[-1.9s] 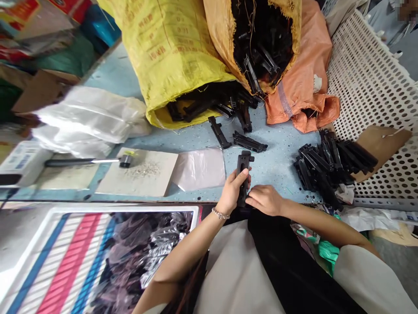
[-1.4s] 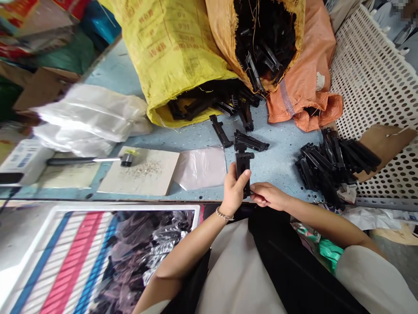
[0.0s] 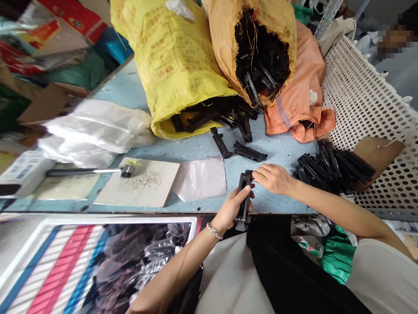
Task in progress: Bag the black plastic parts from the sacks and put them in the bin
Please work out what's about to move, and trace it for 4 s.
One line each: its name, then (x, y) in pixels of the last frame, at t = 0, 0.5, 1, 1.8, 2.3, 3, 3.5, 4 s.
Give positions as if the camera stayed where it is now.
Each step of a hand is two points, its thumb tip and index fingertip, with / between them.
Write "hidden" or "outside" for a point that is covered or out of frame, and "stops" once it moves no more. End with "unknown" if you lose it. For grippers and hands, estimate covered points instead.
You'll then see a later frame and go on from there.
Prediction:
black plastic part: (244, 199) (247, 189) (253, 182) stops
black plastic part: (250, 153) (252, 150) (248, 178) (233, 185) (240, 188) stops
black plastic part: hidden hidden (251, 126) (251, 126) (246, 169) (233, 181) stops
left hand: (250, 187)/(250, 194) (247, 181)/(240, 172) (256, 181)/(253, 173) (234, 177)/(228, 172) (238, 165)/(244, 157) (241, 172)/(237, 174) unknown
right hand: (252, 180)/(254, 182) (257, 159)/(255, 151) (256, 169)/(257, 170) (248, 145)/(244, 144) (259, 168)/(248, 179) (245, 175)/(246, 182) (235, 218)/(245, 217) (242, 205)/(246, 220)

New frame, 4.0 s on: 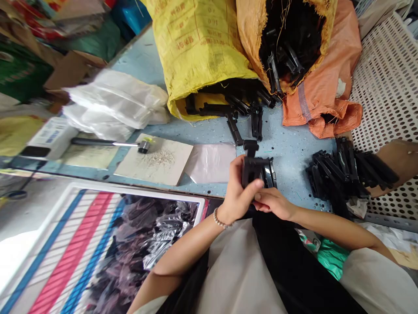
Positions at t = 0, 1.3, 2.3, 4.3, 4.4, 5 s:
black plastic part: (251, 167) (246, 176) (269, 159) stops
black plastic part: (257, 122) (257, 122) (255, 132) (248, 175) (246, 175) (240, 180)
left hand: (260, 180)/(248, 163) (251, 169)/(246, 169) (249, 157)/(248, 149) (254, 179)/(251, 169) (250, 177)/(250, 173) (243, 170)/(240, 167)
right hand: (256, 194)/(257, 209) (249, 208)/(256, 205) (255, 141)/(253, 138) (259, 195)/(262, 213) (257, 199)/(259, 215) (252, 162)/(252, 168)

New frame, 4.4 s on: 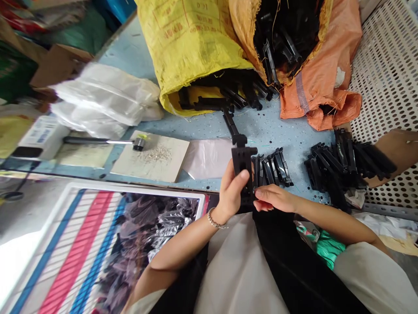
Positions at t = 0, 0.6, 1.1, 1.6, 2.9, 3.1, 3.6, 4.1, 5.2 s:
black plastic part: (244, 169) (239, 175) (256, 154) stops
black plastic part: (231, 125) (231, 125) (228, 136) (250, 168) (243, 166) (252, 164) (251, 163) (241, 160) (224, 170)
clear plastic bag: (208, 159) (208, 159) (208, 159) (208, 159) (208, 159) (208, 159) (209, 158) (209, 159) (213, 166)
left hand: (247, 172)/(248, 168) (241, 166)/(238, 163) (233, 155)/(226, 144) (256, 175)/(244, 153) (237, 160)/(242, 154) (241, 165)/(239, 158) (223, 160)/(218, 165) (221, 161)/(216, 161) (212, 177)/(215, 153)
right hand: (255, 193)/(259, 209) (249, 156)/(250, 163) (244, 147)/(240, 144) (257, 155)/(259, 162) (260, 177)/(261, 156) (254, 186)/(254, 175) (257, 178)/(254, 176) (253, 167)/(242, 174) (233, 168)/(223, 181)

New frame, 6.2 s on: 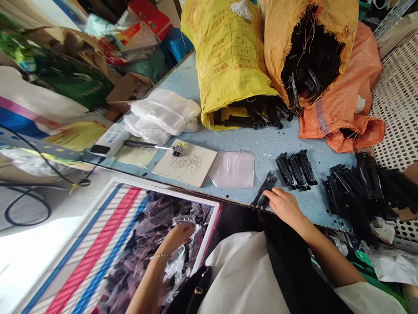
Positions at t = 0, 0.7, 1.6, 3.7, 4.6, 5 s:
black plastic part: (285, 171) (285, 171) (285, 171) (273, 188) (257, 180) (250, 173)
black plastic part: (264, 191) (273, 185) (266, 176) hidden hidden hidden
clear plastic bag: hidden hidden hidden (232, 169) (235, 170) (248, 172)
right hand: (273, 198)/(265, 194) (278, 196)/(276, 197) (268, 185)/(261, 187) (278, 193)/(276, 190) (263, 191)/(264, 197) (256, 189)/(260, 195)

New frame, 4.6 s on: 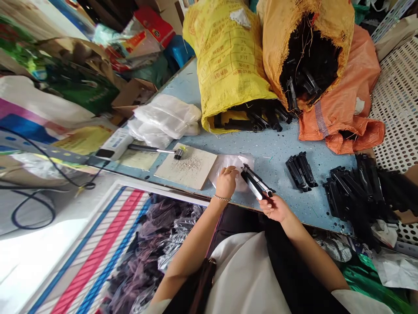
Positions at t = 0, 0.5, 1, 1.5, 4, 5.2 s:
black plastic part: (307, 169) (307, 169) (307, 169) (307, 169) (288, 177) (275, 183)
black plastic part: (297, 173) (297, 173) (294, 167) (280, 182) hidden hidden
black plastic part: (257, 183) (249, 176) hidden hidden hidden hidden
clear plastic bag: (235, 173) (247, 175) hidden hidden hidden hidden
left hand: (233, 175)/(240, 173) (257, 205)/(270, 192) unknown
right hand: (263, 194)/(263, 199) (255, 192)/(260, 198) (288, 172)/(287, 166) (283, 194)/(279, 193) (288, 185)/(286, 186) (281, 193)/(280, 195)

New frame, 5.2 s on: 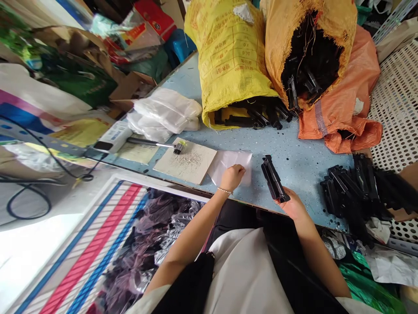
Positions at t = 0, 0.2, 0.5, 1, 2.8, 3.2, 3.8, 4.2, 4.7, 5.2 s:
black plastic part: (274, 179) (274, 179) (264, 178) (265, 177) hidden hidden hidden hidden hidden hidden
black plastic part: hidden hidden hidden hidden (258, 112) (251, 132) (283, 184) (278, 180) (275, 185) (277, 196)
black plastic part: hidden hidden hidden hidden hidden (261, 127) (277, 138) (277, 138) (277, 138) hidden
left hand: (244, 172)/(244, 175) (242, 167)/(239, 173) (244, 172)/(238, 174) (233, 171)/(238, 170) unknown
right hand: (279, 189)/(278, 191) (279, 191)/(278, 191) (267, 188)/(262, 190) (266, 186)/(260, 187) (254, 125)/(256, 116) (257, 136)/(260, 138) (287, 179)/(287, 172) (286, 174)/(283, 182) (273, 161)/(273, 164) (273, 171)/(270, 167)

